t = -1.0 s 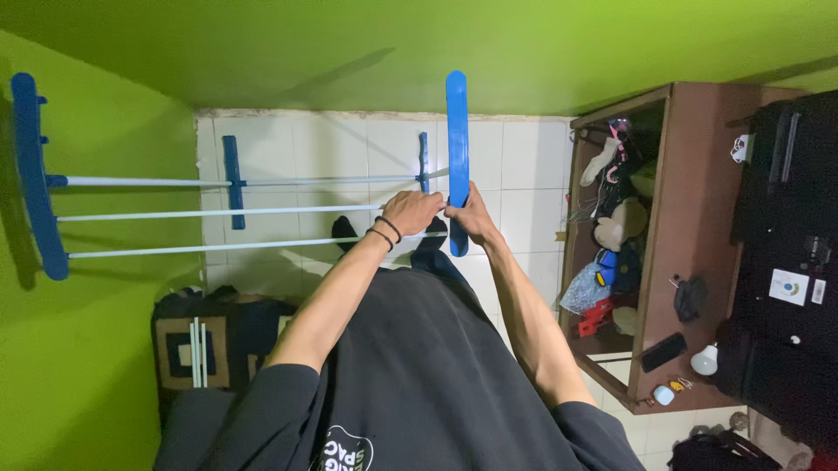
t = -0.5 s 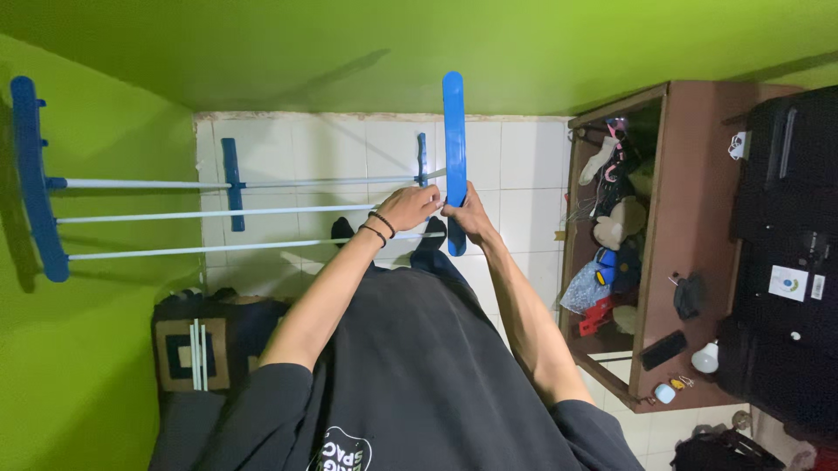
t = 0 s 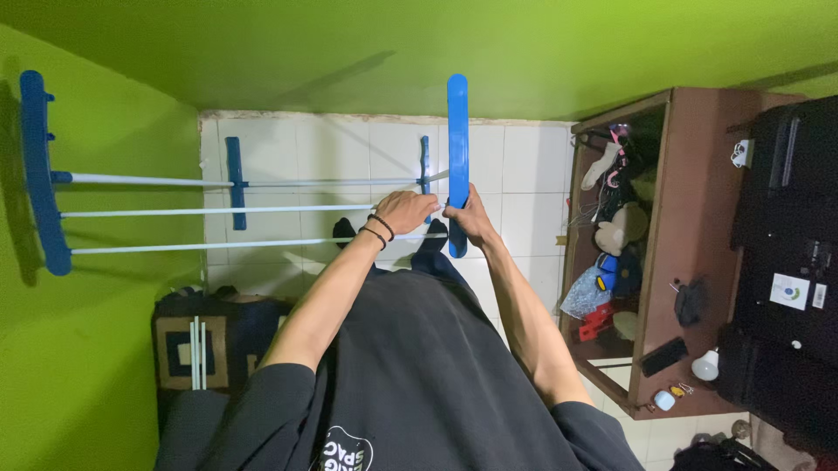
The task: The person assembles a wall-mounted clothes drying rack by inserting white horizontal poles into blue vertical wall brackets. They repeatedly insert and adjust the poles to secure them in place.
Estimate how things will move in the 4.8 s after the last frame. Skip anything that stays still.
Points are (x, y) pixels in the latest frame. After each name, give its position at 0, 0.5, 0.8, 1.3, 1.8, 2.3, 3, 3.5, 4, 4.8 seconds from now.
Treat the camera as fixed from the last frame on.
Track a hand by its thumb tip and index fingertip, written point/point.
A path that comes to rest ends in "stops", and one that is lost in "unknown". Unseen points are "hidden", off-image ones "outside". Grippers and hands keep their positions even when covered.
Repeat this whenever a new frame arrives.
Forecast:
left hand: (436, 205)/(428, 210) (439, 203)/(430, 211) (437, 207)/(430, 204) (431, 207)/(425, 208) (435, 232)/(438, 225) (430, 234)/(426, 234) (432, 229)/(434, 222) (440, 210)/(431, 206) (439, 208)/(429, 209) (437, 232)/(436, 227)
right hand: (444, 212)/(452, 189) (444, 212)/(451, 189) (444, 213)/(451, 190) (444, 213)/(451, 189) (445, 212)/(451, 188) (447, 219)/(454, 199) (451, 213)/(454, 204) (459, 202)/(450, 206) (460, 202)/(452, 207) (461, 228)/(463, 214)

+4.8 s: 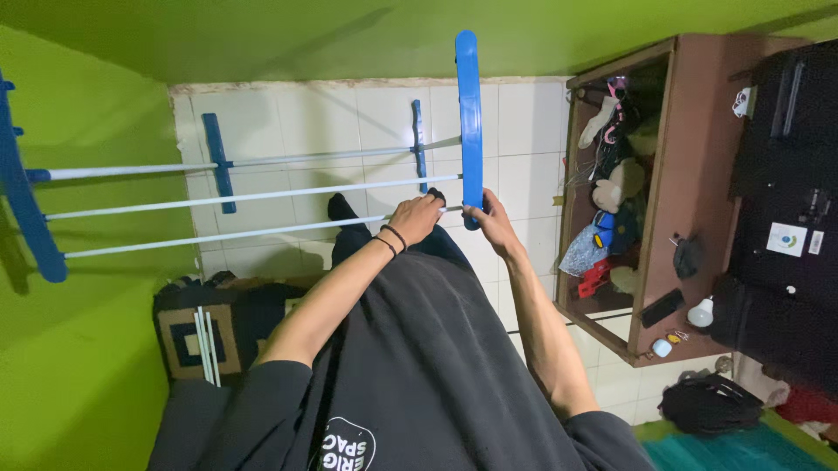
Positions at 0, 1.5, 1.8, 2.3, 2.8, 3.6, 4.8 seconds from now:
thin white rack pole: (266, 232) (260, 229) (260, 228) (259, 230) (256, 232) (249, 232) (250, 228)
right hand: (466, 208)/(468, 193) (468, 200)/(465, 188) (465, 200)/(463, 189) (464, 200)/(463, 190) (462, 200)/(461, 190) (449, 196)/(455, 184) (447, 196)/(453, 185)

